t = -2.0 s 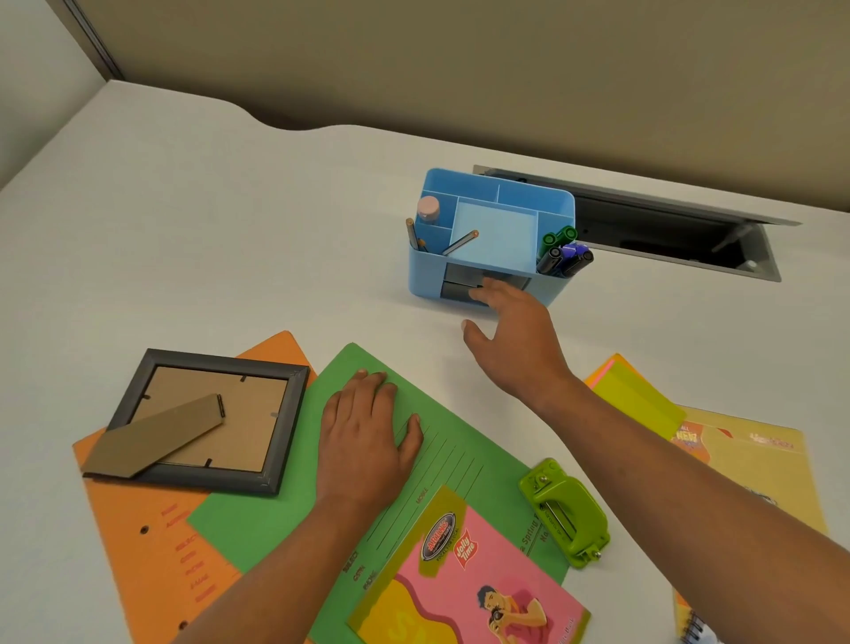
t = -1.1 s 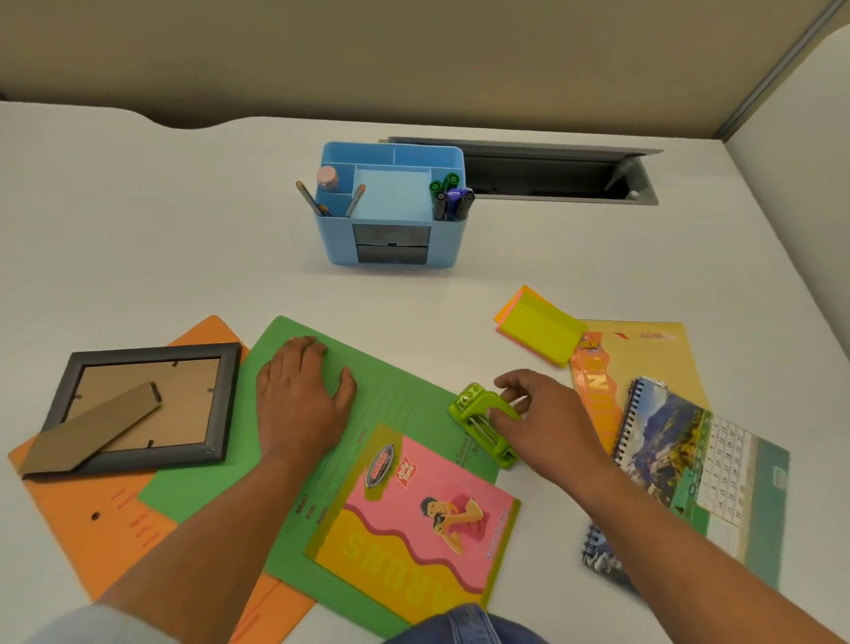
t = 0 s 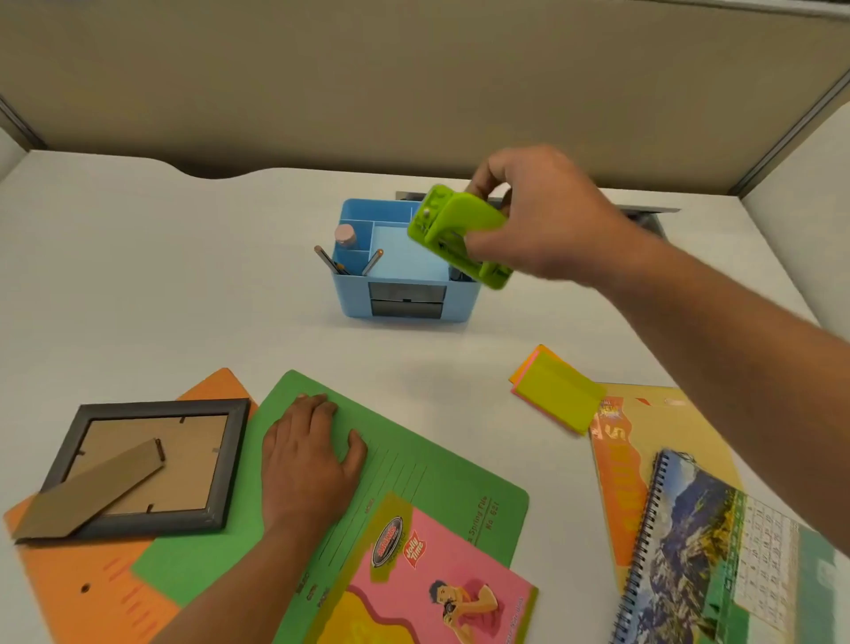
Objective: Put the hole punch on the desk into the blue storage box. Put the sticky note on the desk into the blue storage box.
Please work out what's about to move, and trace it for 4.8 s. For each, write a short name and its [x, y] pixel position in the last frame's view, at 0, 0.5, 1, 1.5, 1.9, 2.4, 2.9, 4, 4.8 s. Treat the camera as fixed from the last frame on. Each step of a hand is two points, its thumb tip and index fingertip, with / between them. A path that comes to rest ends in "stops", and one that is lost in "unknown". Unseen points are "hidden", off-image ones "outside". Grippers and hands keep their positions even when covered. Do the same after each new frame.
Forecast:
green hole punch: [460, 235] [410, 216] [408, 238] stops
right hand: [464, 241]/[465, 211] [397, 220]/[399, 198] [398, 239]/[402, 222] [394, 238]/[398, 218] [394, 237]/[397, 216] [394, 241]/[392, 223] [377, 208]/[372, 173] [546, 504]/[541, 472] [562, 444]/[575, 380]

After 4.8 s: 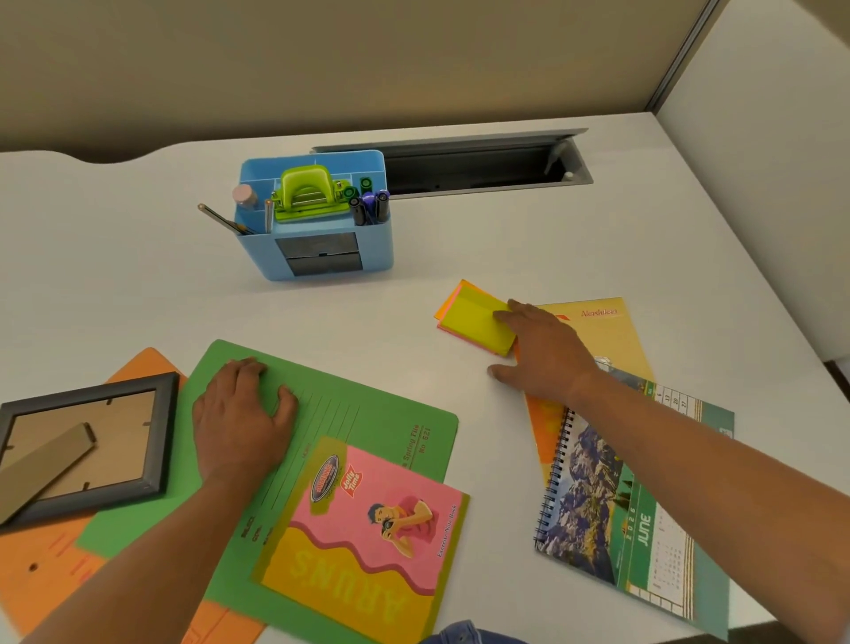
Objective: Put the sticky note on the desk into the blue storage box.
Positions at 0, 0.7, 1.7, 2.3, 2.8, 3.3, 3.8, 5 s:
yellow-green sticky note: [478, 319] [469, 311] [494, 306] [420, 103] [333, 118] [338, 163] stops
right hand: [488, 367]/[497, 308] [497, 336]/[489, 323] [514, 276]/[511, 284] [448, 91]/[433, 69] [347, 83]/[334, 84] [355, 150]/[338, 157] [382, 118]/[379, 121] [480, 343]/[505, 300]

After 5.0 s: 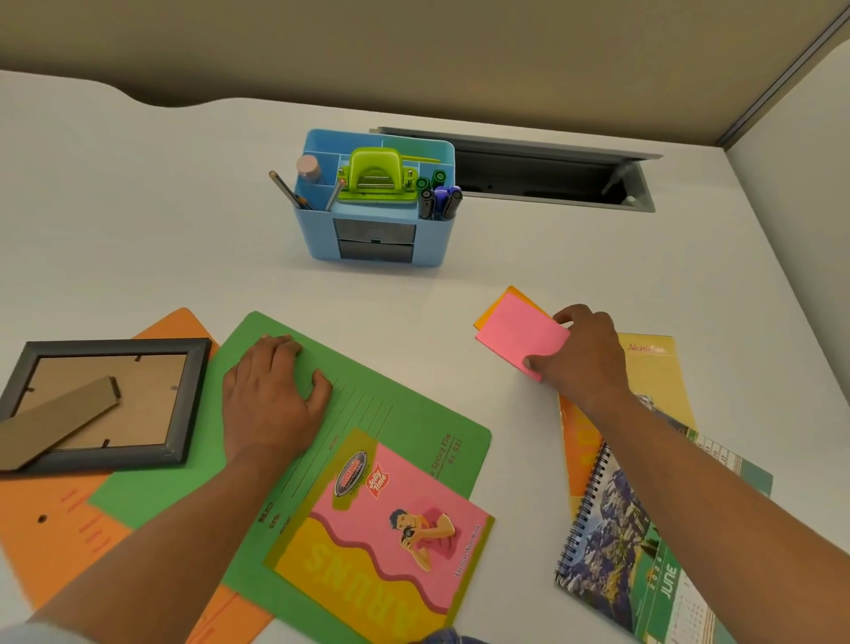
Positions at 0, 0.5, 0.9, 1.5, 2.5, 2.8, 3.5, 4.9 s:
pink sticky note: [521, 335] [514, 326] [550, 254] [430, 107] [433, 142] stops
orange sticky note: [494, 308] [494, 308] [494, 308] [494, 308] [494, 308] [494, 308] [509, 313] [498, 129]
right hand: [525, 361]/[557, 322] [538, 345]/[548, 327] [573, 240]/[579, 228] [461, 64]/[443, 68] [478, 136]/[475, 135] [514, 260]/[521, 254] [506, 347]/[542, 306] [553, 111]/[534, 97]

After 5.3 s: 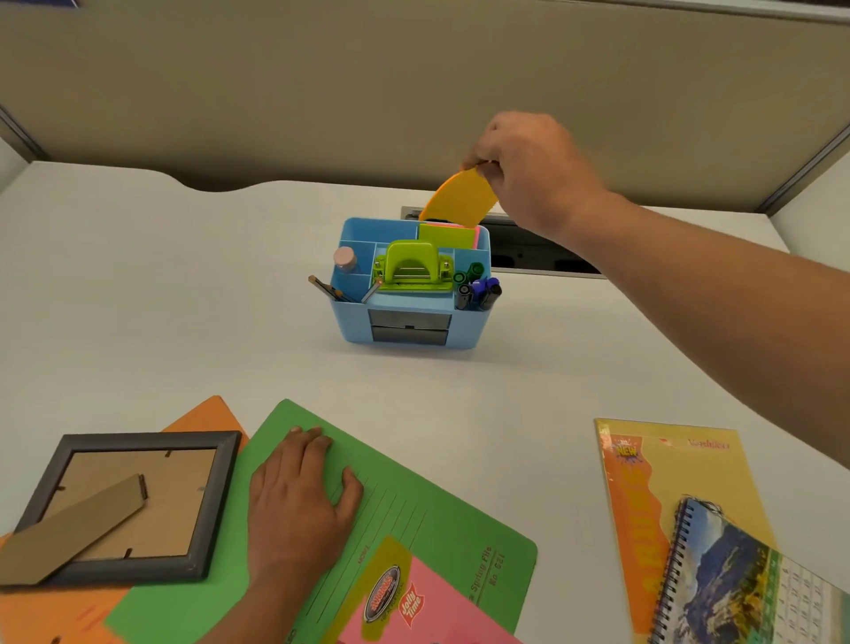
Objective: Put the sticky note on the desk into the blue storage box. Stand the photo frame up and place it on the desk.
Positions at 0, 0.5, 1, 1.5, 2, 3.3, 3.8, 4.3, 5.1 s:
orange sticky note: [461, 199] [445, 232] stops
dark photo frame: [126, 505] [126, 505] [126, 505] [126, 505] [126, 505] [126, 505] [126, 505] [145, 508] [26, 629]
left hand: [347, 473]/[327, 450] [347, 471]/[327, 448] [346, 470]/[326, 448] [345, 468]/[326, 444] [351, 495]/[324, 442] [379, 558]/[353, 485] [184, 596]/[215, 447] [100, 596]/[157, 422] outside/[116, 480]
right hand: [483, 158]/[465, 161] [463, 215]/[442, 214] [486, 219]/[459, 220] [555, 388]/[531, 382] [484, 568]/[504, 496] [488, 577]/[510, 505] [478, 579]/[508, 511] [449, 580]/[501, 514] [39, 636]/outside

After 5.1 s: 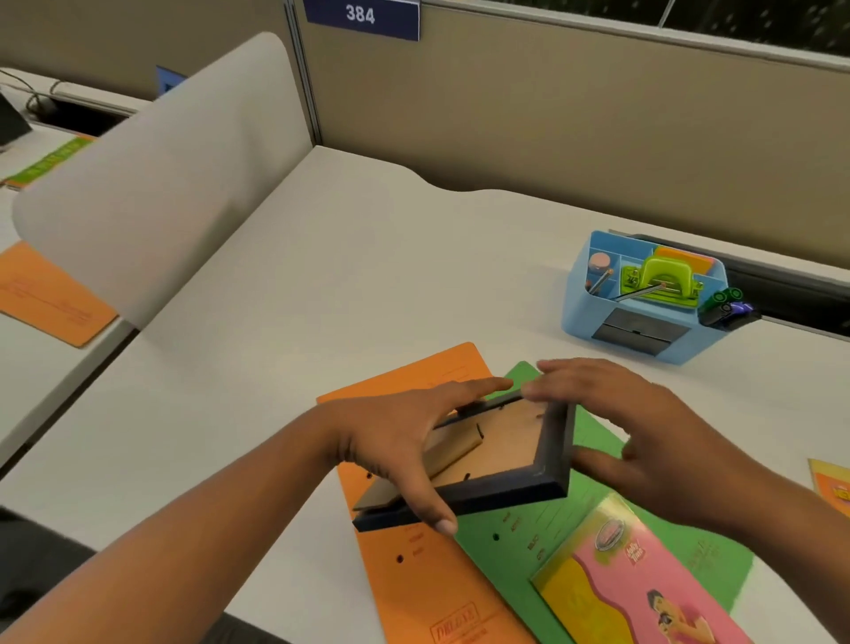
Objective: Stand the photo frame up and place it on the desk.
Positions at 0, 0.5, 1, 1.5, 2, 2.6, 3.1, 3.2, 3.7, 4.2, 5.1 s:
dark photo frame: [478, 455] [518, 348] [478, 294] [443, 245] [431, 246] [430, 244] [430, 244] [429, 244] [429, 246] [429, 244] [418, 241]
left hand: [455, 522]/[505, 380] [415, 316]/[434, 352] [408, 263]/[451, 278] [392, 220]/[422, 229] [389, 218]/[411, 230] [386, 220]/[404, 231] [385, 220]/[402, 232] [385, 219]/[402, 231] [385, 221]/[399, 232] [384, 231]/[364, 233] [489, 434]/[450, 382]
right hand: [546, 451]/[518, 391] [546, 306]/[512, 285] [492, 254]/[467, 233] [447, 204]/[428, 193] [432, 205]/[413, 195] [425, 201]/[410, 189] [428, 207]/[415, 188] [428, 208]/[415, 188] [428, 215]/[416, 174] [442, 223]/[435, 172] [599, 470]/[612, 422]

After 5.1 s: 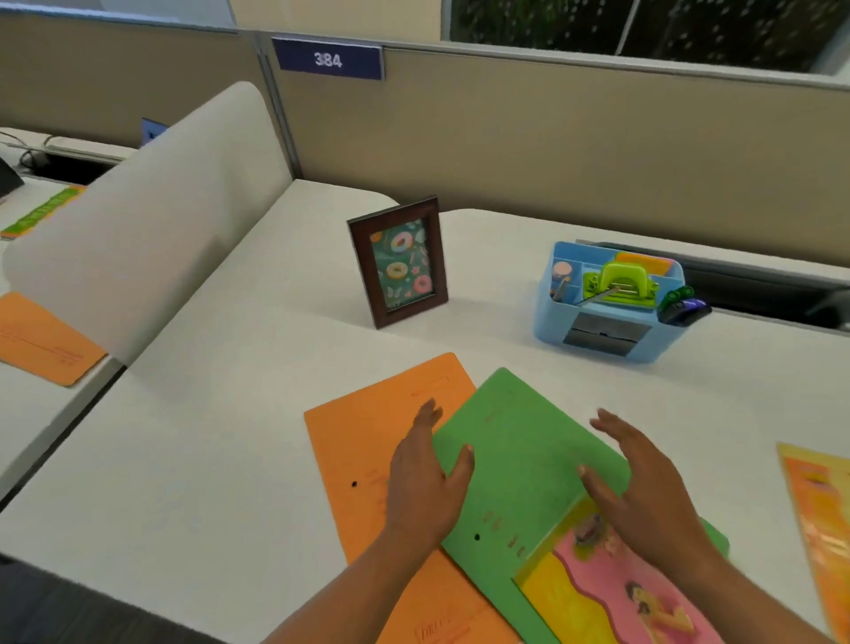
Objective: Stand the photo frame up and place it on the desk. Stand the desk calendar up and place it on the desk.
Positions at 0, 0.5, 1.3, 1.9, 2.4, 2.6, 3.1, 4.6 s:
yellow and orange notebook: [821, 518] [821, 518] [821, 518] [821, 518] [831, 580] outside stops
left hand: [470, 443]/[431, 395] [584, 542]/[562, 472] [809, 613]/[769, 540] outside outside/[846, 639] outside outside outside
right hand: [579, 473]/[589, 425] outside/[748, 624] outside outside outside outside outside outside

